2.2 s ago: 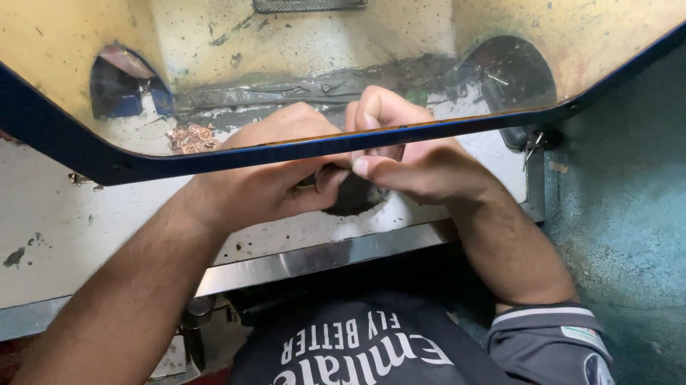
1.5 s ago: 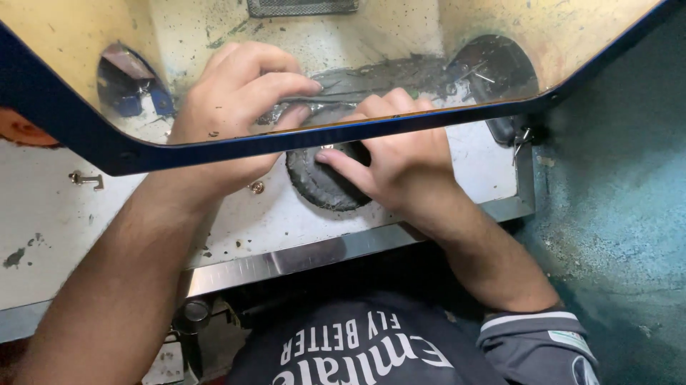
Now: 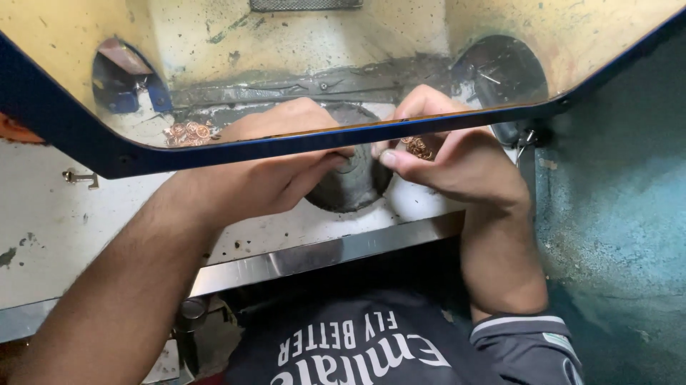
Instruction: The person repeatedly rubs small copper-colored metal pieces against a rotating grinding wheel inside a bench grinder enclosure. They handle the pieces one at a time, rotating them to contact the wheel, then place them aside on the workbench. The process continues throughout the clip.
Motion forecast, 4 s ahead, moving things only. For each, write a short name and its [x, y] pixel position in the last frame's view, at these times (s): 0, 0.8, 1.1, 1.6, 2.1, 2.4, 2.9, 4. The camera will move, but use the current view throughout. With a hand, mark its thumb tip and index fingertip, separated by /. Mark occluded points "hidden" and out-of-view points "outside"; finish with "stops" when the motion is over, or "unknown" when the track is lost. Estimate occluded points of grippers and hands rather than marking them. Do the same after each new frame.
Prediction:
small copper ring piece: hidden hidden [204, 120] [240, 139] hidden hidden hidden hidden
left hand: [340, 159]/[345, 152] [198, 122]/[217, 146] [246, 120]/[241, 124] [273, 135]/[291, 119] [308, 133]/[317, 133] [333, 152]/[324, 129] [325, 122]/[316, 137] [219, 129]/[221, 145]
right hand: [385, 152]/[399, 129] [296, 124]/[268, 114] [318, 143]/[315, 133] [314, 142]/[319, 142] [337, 134]/[336, 120] [343, 138]/[342, 111] [349, 139]/[343, 133] [295, 121]/[277, 117]

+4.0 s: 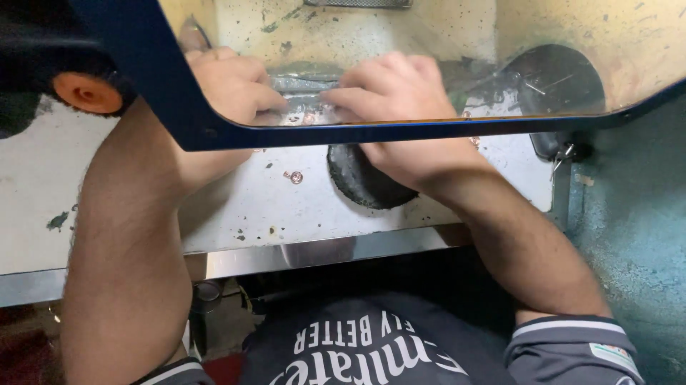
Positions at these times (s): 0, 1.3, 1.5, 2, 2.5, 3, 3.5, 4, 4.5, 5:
small copper ring piece: hidden hidden hidden [385, 121] [387, 132] [389, 143] [391, 153] stops
left hand: [267, 114]/[267, 131] [376, 121]/[393, 122] [382, 118]/[391, 126] [387, 120]/[388, 118] [373, 128]/[377, 134] [375, 160]/[373, 166] [358, 132]/[365, 135] [378, 146]/[375, 152] stops
right hand: [344, 112]/[326, 107] [389, 134]/[413, 103] [387, 137]/[404, 108] [391, 142]/[405, 103] [399, 147]/[417, 111] [395, 160]/[425, 143] [396, 164]/[401, 129] [398, 167]/[410, 128] stops

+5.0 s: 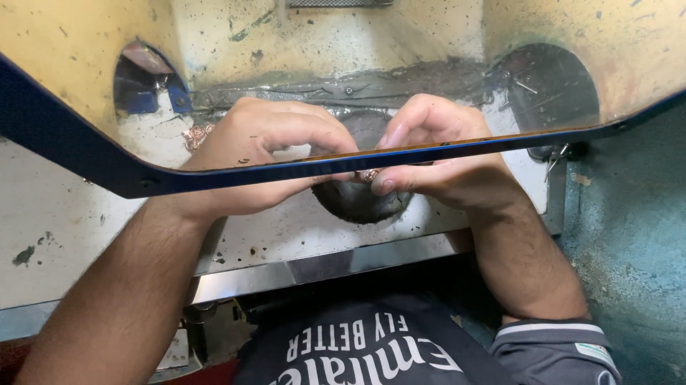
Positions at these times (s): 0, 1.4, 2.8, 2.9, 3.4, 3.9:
black rotary handpiece tool: hidden hidden [301, 342] [301, 342] [271, 320] [322, 331]
left hand: [352, 170]/[353, 174] [244, 150]/[268, 131] [208, 172]/[209, 158] [199, 184]/[193, 158] [201, 348]/[199, 349] [182, 265]/[175, 257]
right hand: [377, 187]/[395, 148] [335, 137]/[308, 133] [526, 192]/[528, 180] [540, 198]/[542, 187] [282, 322]/[271, 305] [320, 334]/[304, 306]

